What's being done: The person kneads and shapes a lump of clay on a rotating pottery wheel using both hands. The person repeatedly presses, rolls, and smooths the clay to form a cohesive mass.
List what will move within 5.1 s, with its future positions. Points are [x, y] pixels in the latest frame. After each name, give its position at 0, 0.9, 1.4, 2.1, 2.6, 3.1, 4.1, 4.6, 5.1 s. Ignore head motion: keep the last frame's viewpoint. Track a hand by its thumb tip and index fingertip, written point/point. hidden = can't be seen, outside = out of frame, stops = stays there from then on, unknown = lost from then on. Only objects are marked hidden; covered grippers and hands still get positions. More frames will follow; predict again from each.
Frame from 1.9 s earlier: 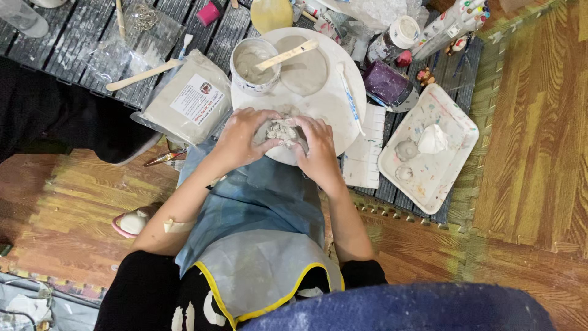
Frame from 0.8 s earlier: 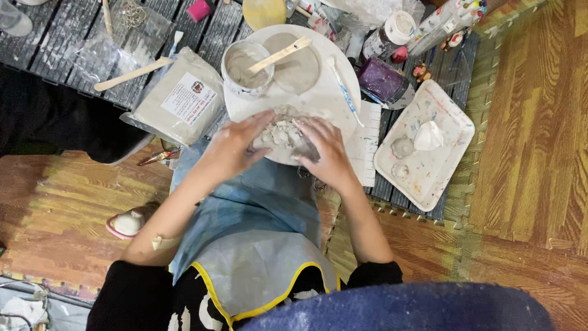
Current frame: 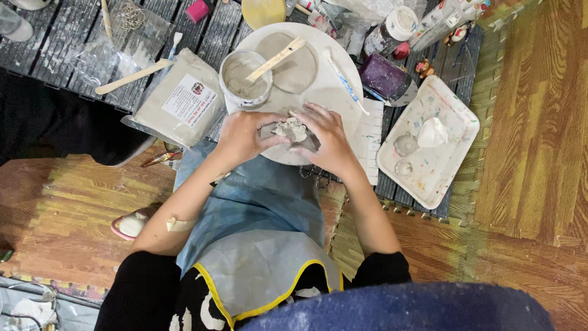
crumbly lump of grey clay: [291, 130] [288, 129] [290, 132] [280, 131] [281, 126] [284, 133] [276, 123] [280, 125] [300, 129]
left hand: [288, 142]/[284, 119] [285, 133]/[279, 119] [265, 142]/[274, 121] [277, 146]/[268, 122] [280, 151]/[263, 103] [272, 144]/[283, 105] [279, 128]/[268, 106] [273, 127]/[269, 112] [262, 142]/[260, 122]
right hand: [298, 151]/[297, 114] [298, 137]/[299, 127] [317, 147]/[309, 127] [293, 156]/[298, 145] [290, 143]/[288, 116] [299, 150]/[297, 124] [284, 135]/[286, 117] [288, 134]/[289, 118] [323, 125]/[333, 109]

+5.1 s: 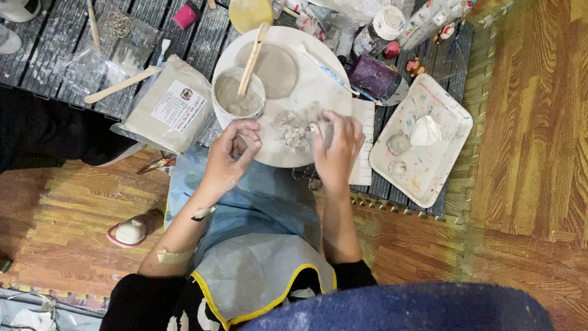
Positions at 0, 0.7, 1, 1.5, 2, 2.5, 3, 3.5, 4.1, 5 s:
crumbly lump of grey clay: [296, 133] [287, 131] [288, 137] [321, 128] [317, 115] [326, 109] [324, 105] [313, 102] [289, 94] [289, 103]
white cup of clay slip with wooden stick: [238, 97] [238, 97] [238, 97] [238, 97] [237, 85] [179, 55] [206, 38] [195, 38] stops
left hand: [258, 147]/[256, 128] [262, 131]/[254, 118] [259, 130]/[252, 119] [257, 132]/[253, 121] [254, 113]/[207, 56] [215, 72]/[159, 31] [224, 60]/[186, 14] [265, 98]/[261, 70] [283, 114]/[278, 88] [283, 119]/[281, 87]
right hand: [318, 128]/[328, 112] [276, 140]/[293, 124] [281, 143]/[292, 125] [323, 125]/[315, 118] [321, 113]/[322, 100] [335, 107]/[330, 97] [313, 112]/[338, 84] [302, 110]/[327, 81] [284, 113]/[300, 72] [290, 114]/[295, 86]

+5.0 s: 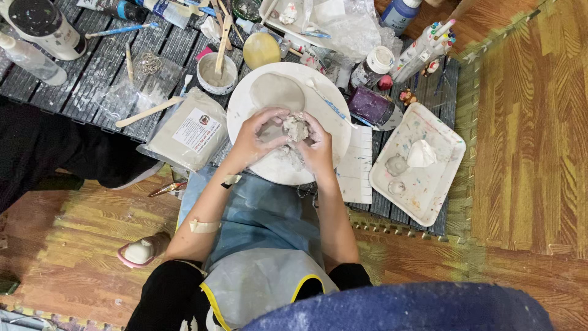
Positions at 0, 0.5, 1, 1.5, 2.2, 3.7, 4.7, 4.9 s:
crumbly lump of grey clay: [294, 129] [298, 139] [293, 135] [286, 131] [282, 132] [286, 136] [286, 149] [257, 148]
left hand: [289, 142]/[287, 114] [294, 158]/[292, 116] [293, 156]/[293, 129] [285, 143]/[283, 124] [282, 141]/[277, 127] [292, 149]/[283, 120] [268, 159]/[265, 134] [258, 159]/[253, 137]
right hand: [295, 139]/[300, 115] [301, 142]/[298, 117] [294, 158]/[296, 116] [292, 144]/[292, 118] [294, 139]/[292, 121] [294, 139]/[292, 121] [319, 169]/[317, 154] [314, 179]/[314, 164]

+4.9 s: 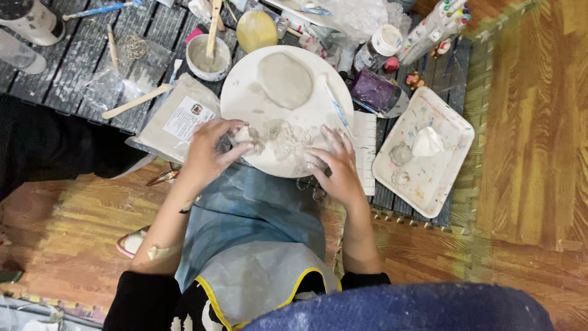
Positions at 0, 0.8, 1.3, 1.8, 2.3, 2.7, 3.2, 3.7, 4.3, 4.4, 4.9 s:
crumbly lump of grey clay: [248, 137] [281, 141] [290, 144] [296, 132] [296, 136] [295, 132] [291, 133] [271, 126] [260, 111] [258, 107] [263, 121]
left hand: [249, 149]/[243, 126] [258, 171]/[238, 128] [278, 159]/[282, 137] [289, 138]/[288, 121] [288, 131]/[287, 124] [266, 134]/[262, 111] [253, 147]/[250, 134] [253, 146]/[257, 127] [258, 129]/[253, 108] [255, 121]/[251, 103] [256, 123]/[253, 115]
right hand: [310, 167]/[310, 152] [280, 161]/[286, 129] [294, 153]/[298, 130] [304, 134]/[303, 119] [304, 128]/[303, 119] [315, 140]/[324, 109] [306, 140]/[311, 125] [289, 144]/[291, 127] [267, 123]/[265, 108] [264, 116]/[264, 103] [275, 128]/[271, 112]

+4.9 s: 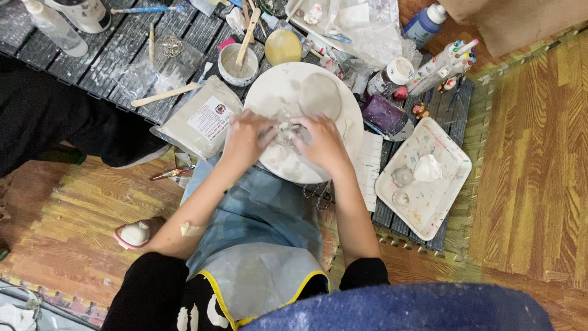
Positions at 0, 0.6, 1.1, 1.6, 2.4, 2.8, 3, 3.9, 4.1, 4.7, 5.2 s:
crumbly lump of grey clay: [285, 130] [288, 144] [289, 155] [284, 155] [294, 152] [286, 162] [286, 157] [285, 153] [283, 149] [288, 152] [286, 154]
left hand: [278, 131]/[276, 123] [281, 145]/[277, 134] [284, 159]/[282, 148] [279, 160]/[280, 145] [284, 168]/[286, 152] [283, 173]/[285, 152] [283, 162]/[283, 141] [280, 155]/[278, 140] [277, 153]/[276, 136] [286, 160]/[284, 147] [281, 158]/[279, 143]
right hand: [294, 137]/[293, 123] [298, 147]/[300, 136] [295, 160]/[294, 150] [287, 162]/[291, 151] [298, 154]/[301, 147] [290, 165]/[291, 157] [290, 162]/[288, 151] [292, 152]/[293, 145] [283, 159]/[289, 144] [293, 154]/[297, 150] [293, 160]/[293, 149]

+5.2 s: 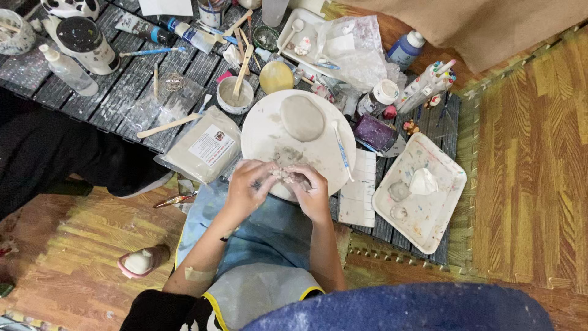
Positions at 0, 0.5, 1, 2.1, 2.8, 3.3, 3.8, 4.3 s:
crumbly lump of grey clay: [282, 175] [285, 175] [283, 175] [282, 156] [298, 165] [302, 165] [304, 165] [306, 168]
left hand: [278, 178]/[275, 165] [278, 182]/[277, 168] [278, 181]/[276, 167] [273, 173]/[271, 157] [284, 184]/[287, 162] [295, 171]/[293, 158] [295, 167]/[293, 156] [296, 162]/[296, 150]
right hand: [290, 180]/[290, 171] [291, 177]/[290, 171] [280, 183]/[286, 163] [295, 173]/[301, 147] [292, 177]/[313, 153] [310, 166]/[316, 155] [316, 178]/[325, 153] [313, 164]/[313, 157]

